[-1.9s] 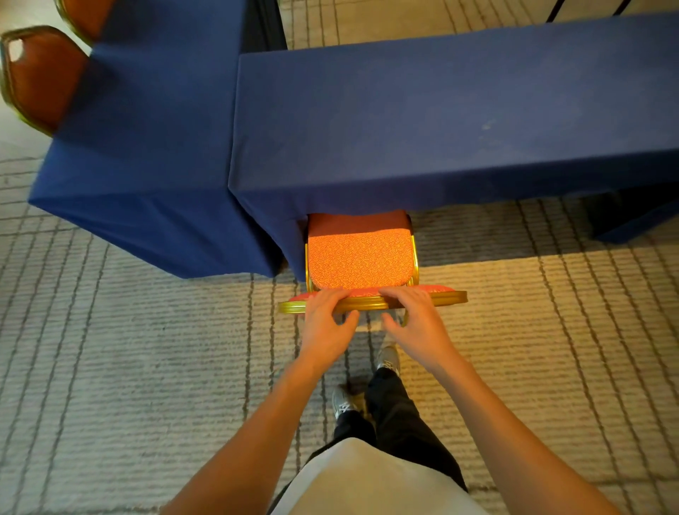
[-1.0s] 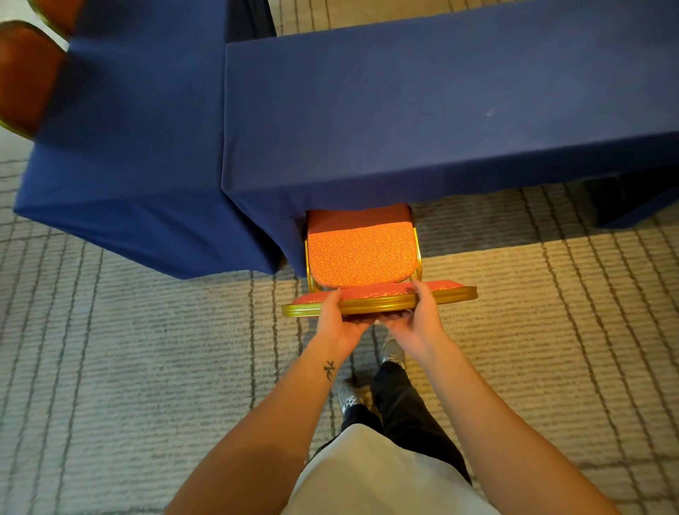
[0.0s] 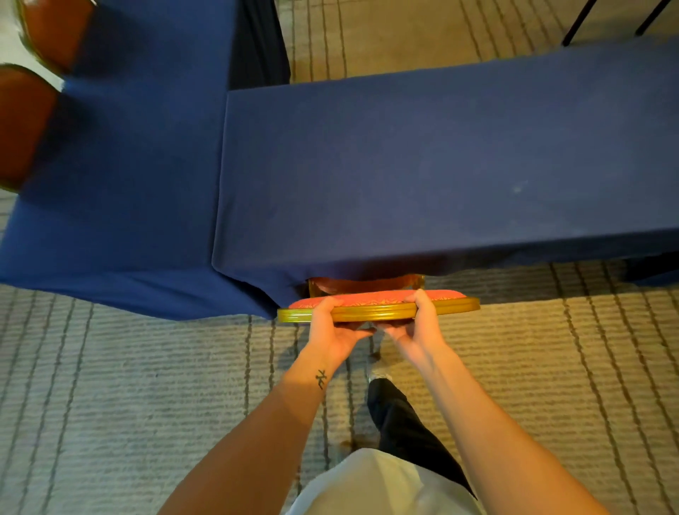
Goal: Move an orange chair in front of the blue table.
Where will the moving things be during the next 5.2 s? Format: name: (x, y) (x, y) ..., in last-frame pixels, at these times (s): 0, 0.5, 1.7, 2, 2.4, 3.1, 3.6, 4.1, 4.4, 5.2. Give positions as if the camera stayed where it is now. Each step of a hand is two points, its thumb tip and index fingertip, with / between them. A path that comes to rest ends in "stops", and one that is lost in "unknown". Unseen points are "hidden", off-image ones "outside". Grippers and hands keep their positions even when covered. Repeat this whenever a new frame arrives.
orange chair with gold frame: (371, 298) (374, 251) (247, 300) (247, 300) hidden hidden hidden hidden hidden hidden
left hand: (347, 300)/(355, 296) (347, 256)/(349, 254) (10, 404)/(47, 376) outside outside outside outside outside outside outside
right hand: (400, 296)/(394, 291) (396, 250)/(387, 245) (84, 314)/(83, 336) outside outside outside outside outside outside outside

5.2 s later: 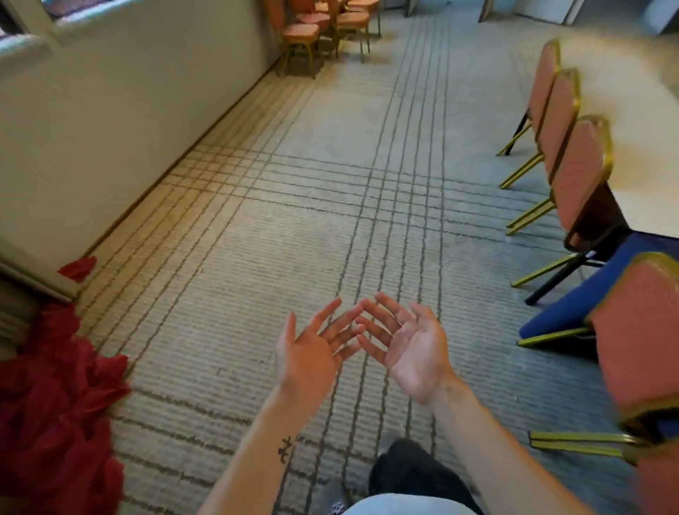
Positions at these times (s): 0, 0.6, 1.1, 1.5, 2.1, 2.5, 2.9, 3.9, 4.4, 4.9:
left hand: (296, 309)/(341, 306) (297, 164)/(322, 168) (286, 105)/(301, 112) (284, 58)/(296, 65) (294, 25)/(304, 31) (292, 17)/(300, 23) outside outside outside outside
right hand: (409, 302)/(375, 300) (372, 154)/(344, 159) (332, 101)/(317, 109) (328, 58)/(316, 65) (328, 26)/(318, 31) (321, 17)/(313, 23) outside outside outside outside

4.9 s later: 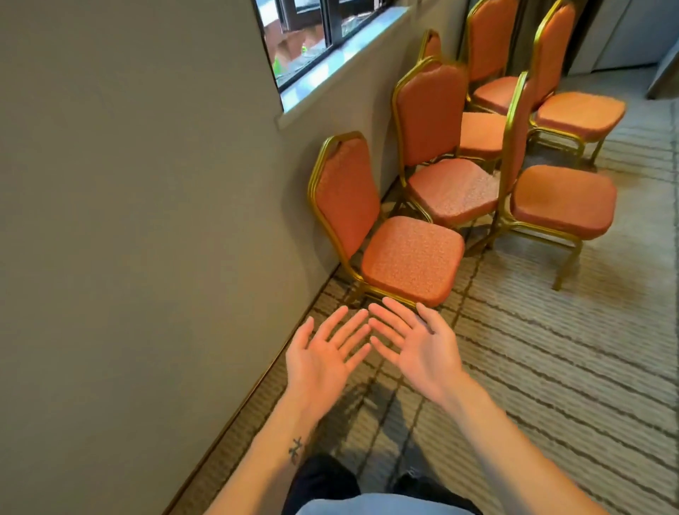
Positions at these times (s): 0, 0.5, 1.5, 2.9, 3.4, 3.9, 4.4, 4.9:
orange chair with gold frame: (387, 242) (387, 242) (387, 242) (403, 253) (431, 259) (463, 271) (467, 279) (463, 282)
left hand: (315, 320)/(346, 315) (289, 205)/(313, 209) (297, 132)/(315, 136) (356, 118)/(370, 137) (429, 104)/(442, 131) (506, 108)/(515, 131) (532, 130)/(559, 136) (527, 146)/(534, 146)
right hand: (417, 306)/(386, 304) (359, 201)/(342, 206) (348, 134)/(336, 139) (395, 137)/(380, 140) (465, 135)/(448, 130) (525, 138)/(519, 142) (531, 148)/(544, 155) (527, 161)/(525, 171)

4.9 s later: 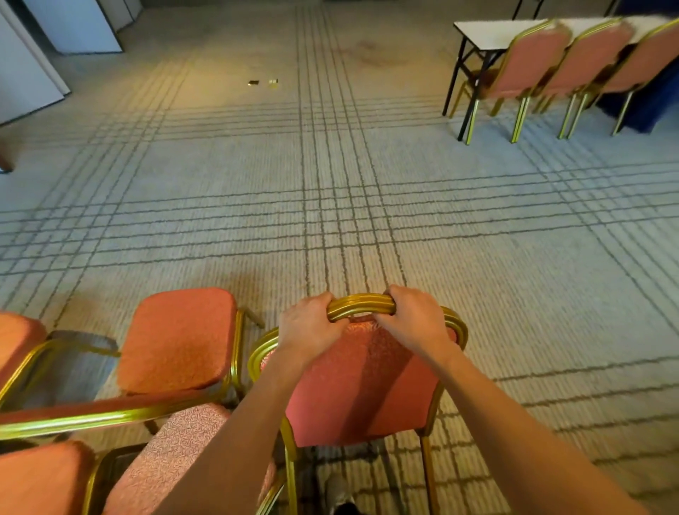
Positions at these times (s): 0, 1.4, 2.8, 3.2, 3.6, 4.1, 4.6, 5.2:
orange chair with gold frame: (359, 382) (438, 272) (588, 157) (622, 133) (654, 105) outside outside outside
left hand: (345, 316)/(333, 311) (435, 209)/(423, 212) (614, 107)/(599, 104) (651, 87)/(632, 86) outside/(673, 54) outside outside outside
right hand: (372, 309)/(387, 307) (465, 217)/(489, 221) (634, 120)/(657, 120) (669, 96)/outside outside outside outside outside

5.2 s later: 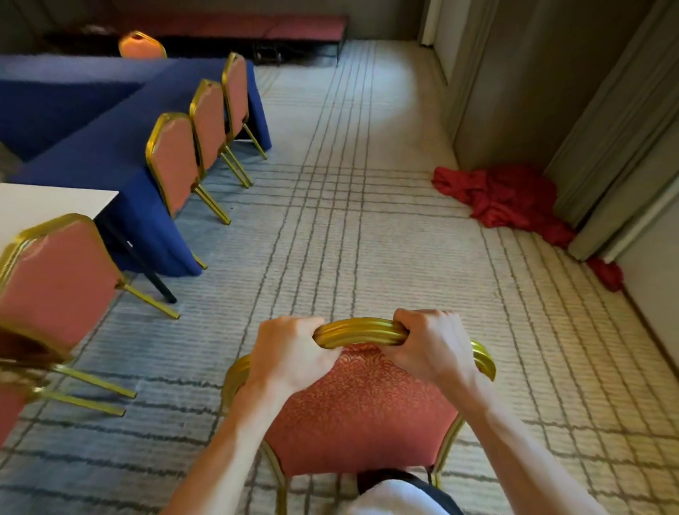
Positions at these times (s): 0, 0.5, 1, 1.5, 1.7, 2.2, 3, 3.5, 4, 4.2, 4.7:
orange chair with gold frame: (359, 412) (363, 227) (342, 152) (334, 96) (336, 85) (333, 57) (323, 33) (311, 15) (289, 6) (282, 4) (265, 2)
left hand: (339, 340)/(310, 346) (348, 195)/(332, 194) (332, 133)/(319, 133) (330, 82)/(319, 79) (331, 74)/(322, 67) (327, 49)/(319, 45) (315, 26)/(310, 24) (302, 9)/(298, 10) outside outside outside
right hand: (381, 335)/(410, 337) (376, 193)/(394, 192) (352, 131)/(365, 130) (348, 83)/(356, 84) (346, 73)/(355, 76) (338, 47)/(346, 49) (325, 26)/(332, 24) (312, 8)/(317, 11) outside outside outside

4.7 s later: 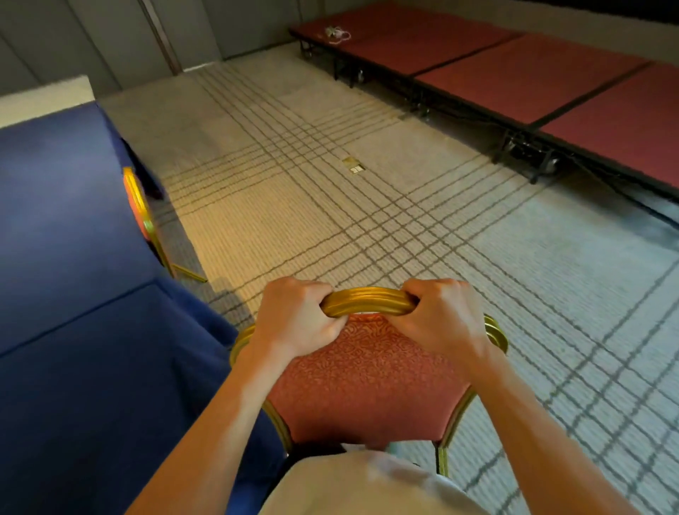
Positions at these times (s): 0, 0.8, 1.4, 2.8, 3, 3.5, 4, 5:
orange chair with gold frame: (367, 384) (315, 177) (284, 113) (157, 79) (140, 83) (96, 96) (92, 104) (153, 109)
left hand: (342, 304)/(318, 317) (295, 147)/(280, 146) (260, 96)/(251, 102) (129, 79)/(123, 73) (117, 90)/(109, 81) (74, 103)/(70, 99) (78, 111)/(71, 105) (162, 109)/(155, 113)
right hand: (386, 306)/(415, 312) (318, 140)/(338, 142) (277, 94)/(290, 86) (143, 75)/(143, 71) (123, 80)/(121, 73) (76, 94)/(76, 87) (73, 103)/(71, 94) (159, 103)/(153, 110)

